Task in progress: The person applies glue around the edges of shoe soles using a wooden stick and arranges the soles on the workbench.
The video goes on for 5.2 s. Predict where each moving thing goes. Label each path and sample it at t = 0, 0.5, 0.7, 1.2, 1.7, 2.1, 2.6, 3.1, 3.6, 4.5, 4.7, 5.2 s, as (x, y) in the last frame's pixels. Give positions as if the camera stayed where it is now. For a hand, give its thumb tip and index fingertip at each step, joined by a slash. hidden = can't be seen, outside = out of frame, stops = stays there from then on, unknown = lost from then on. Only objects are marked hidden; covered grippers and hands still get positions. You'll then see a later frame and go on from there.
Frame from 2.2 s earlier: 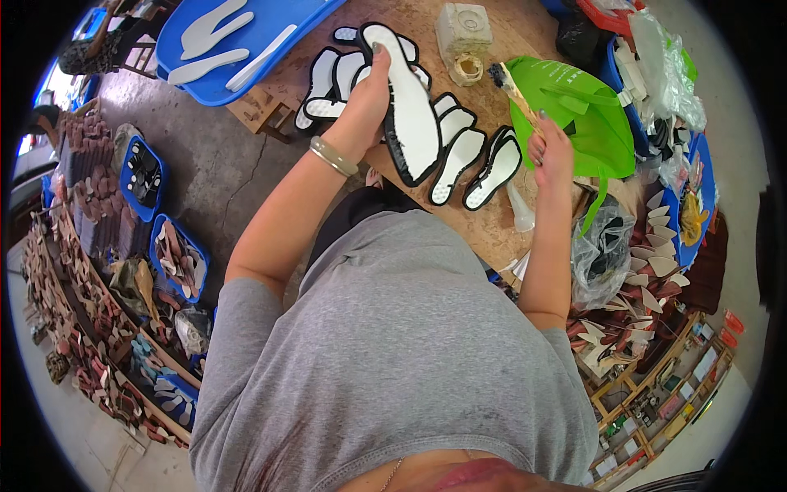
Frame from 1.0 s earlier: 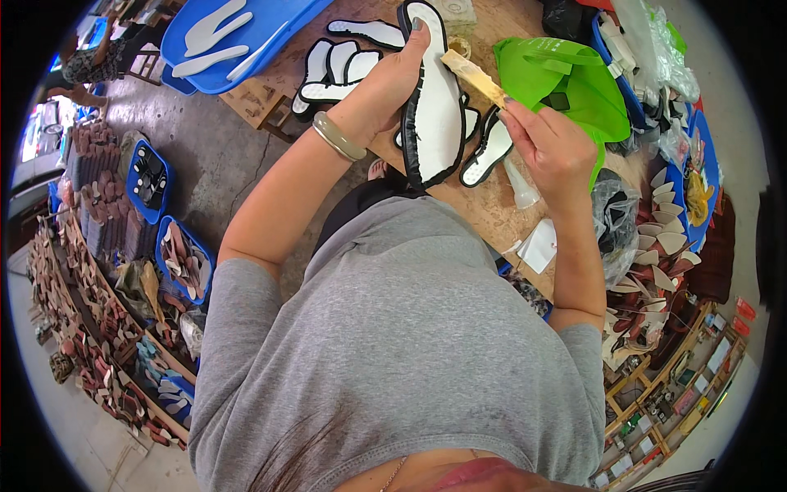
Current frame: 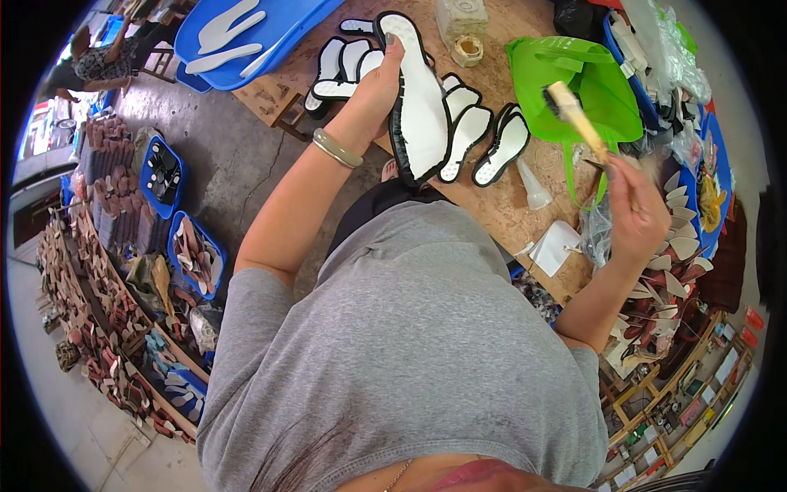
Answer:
wooden glue brush: (578, 121) (477, 114) (464, 102) (505, 133) (659, 187) (647, 189) (586, 149) (582, 152) (582, 174) (589, 121) (600, 144) (573, 123)
white sole with black edge: (416, 101) (416, 112) (417, 118) (407, 120) (367, 155) (399, 159) (401, 143) (335, 64) (343, 57) stops
white sole with black edge: (459, 101) (459, 101) (459, 101) (459, 101) (459, 101) (459, 101) (459, 101) (459, 101) (453, 108) (511, 156) (507, 136) (511, 141)
left hand: (394, 44)/(425, 67) (392, 55)/(425, 85) (400, 55)/(420, 93) (383, 66)/(405, 87) (332, 130)/(359, 128) (374, 143)/(394, 142) (385, 138)/(398, 129) (340, 50)/(334, 46) (441, 127)/(430, 107) (469, 118)/(486, 109) (439, 97)/(462, 73) (509, 138)/(521, 122)
right hand: (611, 169)/(614, 158) (516, 149)/(519, 139) (496, 140)/(502, 131) (531, 171)/(534, 162) (665, 220)/(664, 201) (644, 212)/(630, 192) (572, 173)/(558, 164) (561, 177)/(550, 165) (566, 203)/(568, 191) (555, 148)/(557, 139) (558, 159)/(563, 150) (544, 156)/(549, 150)

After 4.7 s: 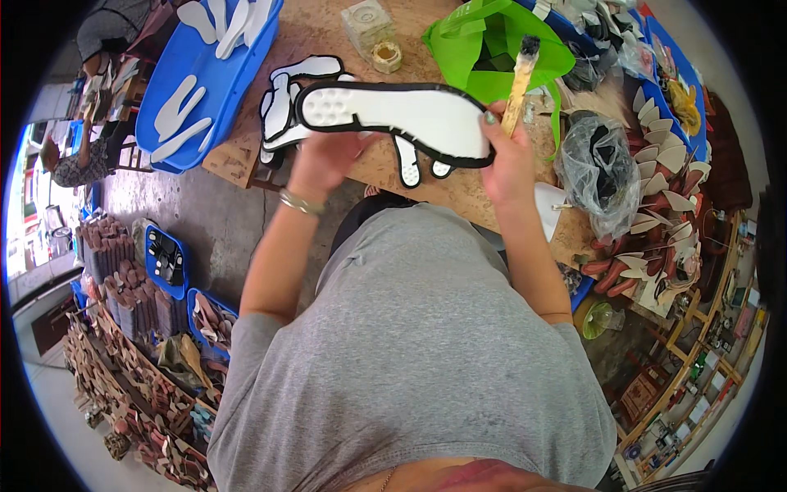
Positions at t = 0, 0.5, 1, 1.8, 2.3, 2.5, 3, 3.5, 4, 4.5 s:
wooden glue brush: (519, 86) (483, 79) (483, 75) (484, 87) (488, 99) (479, 101) (487, 113) (469, 108) (465, 106) (464, 122)
white sole with black edge: (400, 119) (398, 121) (396, 131) (412, 131) (419, 132) (420, 133) (374, 105) (384, 91) (399, 87) (390, 96)
left hand: (340, 112)/(360, 81) (422, 121)/(433, 101) (420, 135)/(428, 120) (431, 134)/(440, 120) (430, 126)/(442, 115) (426, 122)/(439, 120) (395, 104)/(405, 104) (389, 83)/(415, 92) (399, 69)/(416, 77) (386, 76)/(410, 82)
right hand: (483, 120)/(486, 109) (468, 123)/(471, 115) (461, 116)/(459, 109) (471, 120)/(462, 111) (474, 130)/(466, 118) (470, 132)/(461, 119) (496, 153)/(495, 130) (492, 146)/(496, 128) (496, 137)/(501, 126) (500, 148)/(503, 137)

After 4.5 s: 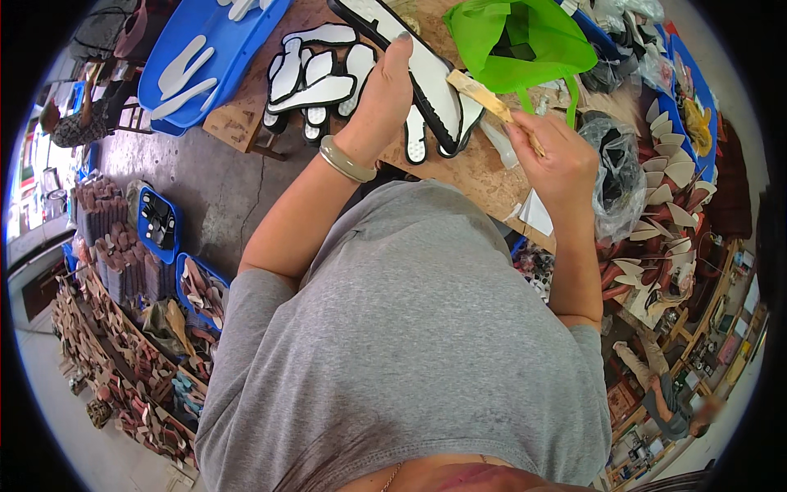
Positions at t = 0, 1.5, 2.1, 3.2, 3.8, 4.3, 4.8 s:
wooden glue brush: (482, 96) (476, 95) (582, 93) (664, 188) (658, 172) (541, 141) (463, 133)
white sole with black edge: (408, 61) (385, 72) (343, 88) (312, 92) stops
left hand: (406, 42)/(430, 52) (380, 53)/(408, 56) (336, 75)/(359, 73) (310, 72)/(293, 70) (214, 267)/(345, 293) (183, 254)/(282, 251) (173, 252)/(258, 244)
right hand: (516, 127)/(521, 116) (519, 128)/(518, 117) (612, 137)/(612, 116) (640, 186)/(625, 190) (623, 148)/(638, 145) (506, 124)/(496, 123) (455, 143)/(468, 126)

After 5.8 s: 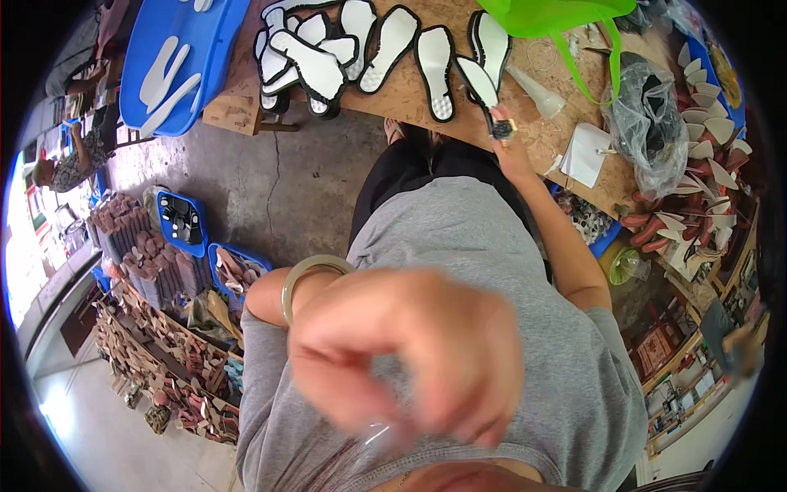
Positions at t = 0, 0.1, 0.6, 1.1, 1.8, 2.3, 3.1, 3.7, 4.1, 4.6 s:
wooden glue brush: (504, 128) (488, 123) (476, 79) (476, 74) (458, 125) (427, 131) (470, 98) (472, 99) (489, 95) (475, 70)
white sole with black edge: (478, 86) (464, 78) (420, 69) stops
white sole with black edge: (493, 43) (493, 43) (493, 43) (470, 44) (435, 48) (424, 52) (435, 66) stops
left hand: (310, 455)/(384, 446) (524, 413)/(568, 403) (535, 448)/(563, 431) (475, 397)/(497, 401) (569, 371)/(580, 350) (426, 280)/(373, 322) (412, 159)/(417, 137) (434, 142)/(431, 140) (453, 133)/(449, 132) (448, 128)/(443, 124)
right hand: (495, 139)/(495, 111) (479, 130)/(479, 101) (476, 89)/(480, 66) (479, 85)/(486, 62) (467, 106)/(460, 81) (443, 109)/(432, 84) (469, 103)/(462, 89) (474, 114)/(474, 106) (489, 115)/(498, 107) (487, 94)/(490, 86)

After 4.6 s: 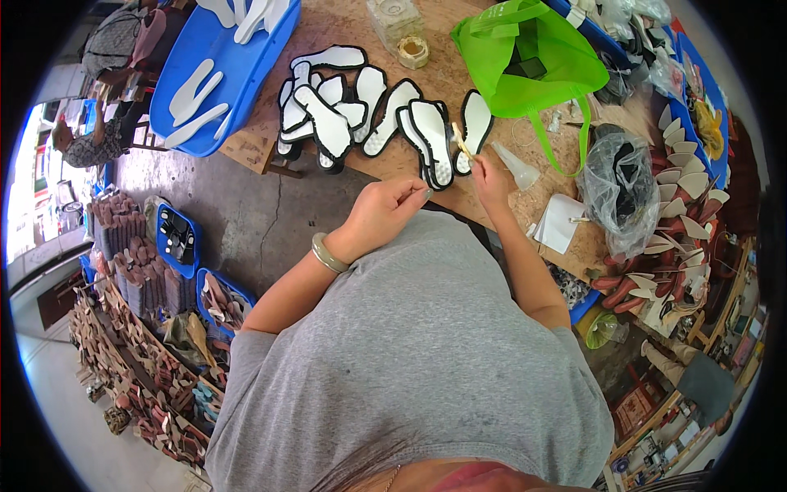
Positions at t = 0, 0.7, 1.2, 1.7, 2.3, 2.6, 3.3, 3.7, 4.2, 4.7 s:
wooden glue brush: (462, 144) (416, 46) (410, 47) (408, 48) (411, 47) (411, 47) (411, 47) hidden hidden hidden
translucent plastic funnel cap: (518, 167) (518, 167) (518, 167) (518, 167) (518, 167) (515, 165) (504, 155) (387, 44) (382, 38) (384, 39)
left hand: (426, 195)/(423, 192) (371, 190)/(373, 191) (354, 185)/(357, 186) (354, 180)/(358, 182) (366, 178)/(369, 177) (393, 181)/(395, 180) (391, 187)/(392, 183) (378, 191)/(380, 189) (355, 194)/(356, 194) (360, 190)/(362, 183)
right hand: (471, 166)/(475, 158) (428, 51)/(437, 52) (420, 39)/(426, 33) (415, 44)/(422, 40) (442, 34)/(442, 23) (494, 159)/(494, 146) (505, 164)/(511, 156) (430, 69)/(425, 52) (419, 44)/(417, 33) (433, 49)/(438, 34)

